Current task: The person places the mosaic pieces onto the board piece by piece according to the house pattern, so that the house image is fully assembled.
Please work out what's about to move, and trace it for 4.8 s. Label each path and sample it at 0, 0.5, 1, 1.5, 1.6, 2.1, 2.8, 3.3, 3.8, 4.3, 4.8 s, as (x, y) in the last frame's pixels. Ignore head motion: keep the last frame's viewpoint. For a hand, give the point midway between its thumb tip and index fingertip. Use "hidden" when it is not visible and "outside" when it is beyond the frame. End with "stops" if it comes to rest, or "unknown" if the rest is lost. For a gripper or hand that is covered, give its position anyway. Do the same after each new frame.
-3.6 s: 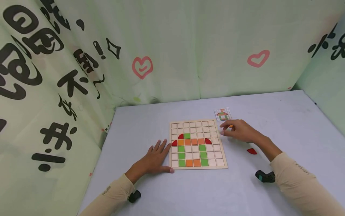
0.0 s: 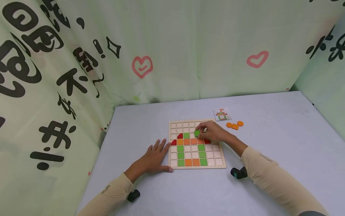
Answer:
right hand: (201, 133) (196, 133) (196, 134) (196, 134) (196, 134) (197, 134) (199, 134) (215, 131) (247, 146) (249, 150) (246, 147)

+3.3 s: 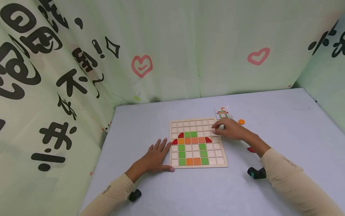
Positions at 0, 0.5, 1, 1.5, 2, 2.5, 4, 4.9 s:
red quarter-circle tile: (251, 150) (251, 150) (251, 149) (249, 148) (246, 146) (249, 148) (236, 148) (218, 134)
right hand: (216, 130) (248, 145) (251, 149) (247, 146) (245, 144) (248, 148) (238, 146) (221, 134)

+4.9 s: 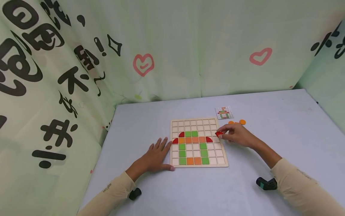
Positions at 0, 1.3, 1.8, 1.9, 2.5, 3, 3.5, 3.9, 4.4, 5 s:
red quarter-circle tile: (219, 134) (201, 133) stops
orange square tile: (237, 125) (237, 125) (237, 125) (237, 125) (237, 124) (237, 125) (237, 127) (234, 130) (229, 127) (220, 125)
right hand: (222, 134) (206, 133) (210, 130) (214, 128) (238, 123) (239, 125) (238, 126) (236, 127) (231, 127) (222, 126)

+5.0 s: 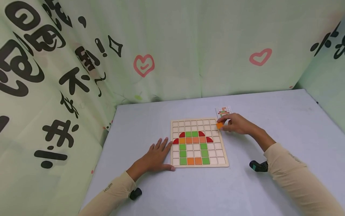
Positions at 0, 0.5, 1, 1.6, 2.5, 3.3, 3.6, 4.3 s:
orange square tile: (220, 125) (208, 124) (199, 126) (194, 128) stops
orange round tile: (231, 124) (231, 124) (231, 124) (231, 124) hidden (232, 124) (231, 122) (218, 121)
right hand: (222, 126) (212, 124) (203, 126) (199, 127) (229, 120) (234, 123) (232, 120) (221, 121)

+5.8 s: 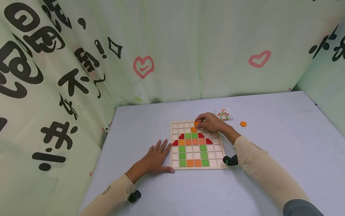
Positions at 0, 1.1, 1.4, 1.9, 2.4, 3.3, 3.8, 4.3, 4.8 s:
orange round tile: (243, 124) (243, 124) (243, 124) hidden hidden (243, 123) (231, 122) (217, 120) (206, 121)
right hand: (200, 124) (199, 122) (211, 119) (239, 118) (245, 122) (243, 123) (234, 122) (220, 120) (209, 122)

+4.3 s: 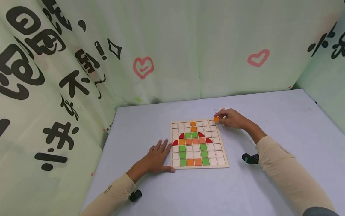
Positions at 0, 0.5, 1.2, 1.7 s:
orange round tile: (216, 119) (206, 120) (199, 123) (199, 124)
right hand: (220, 120) (209, 121) (203, 122) (202, 123)

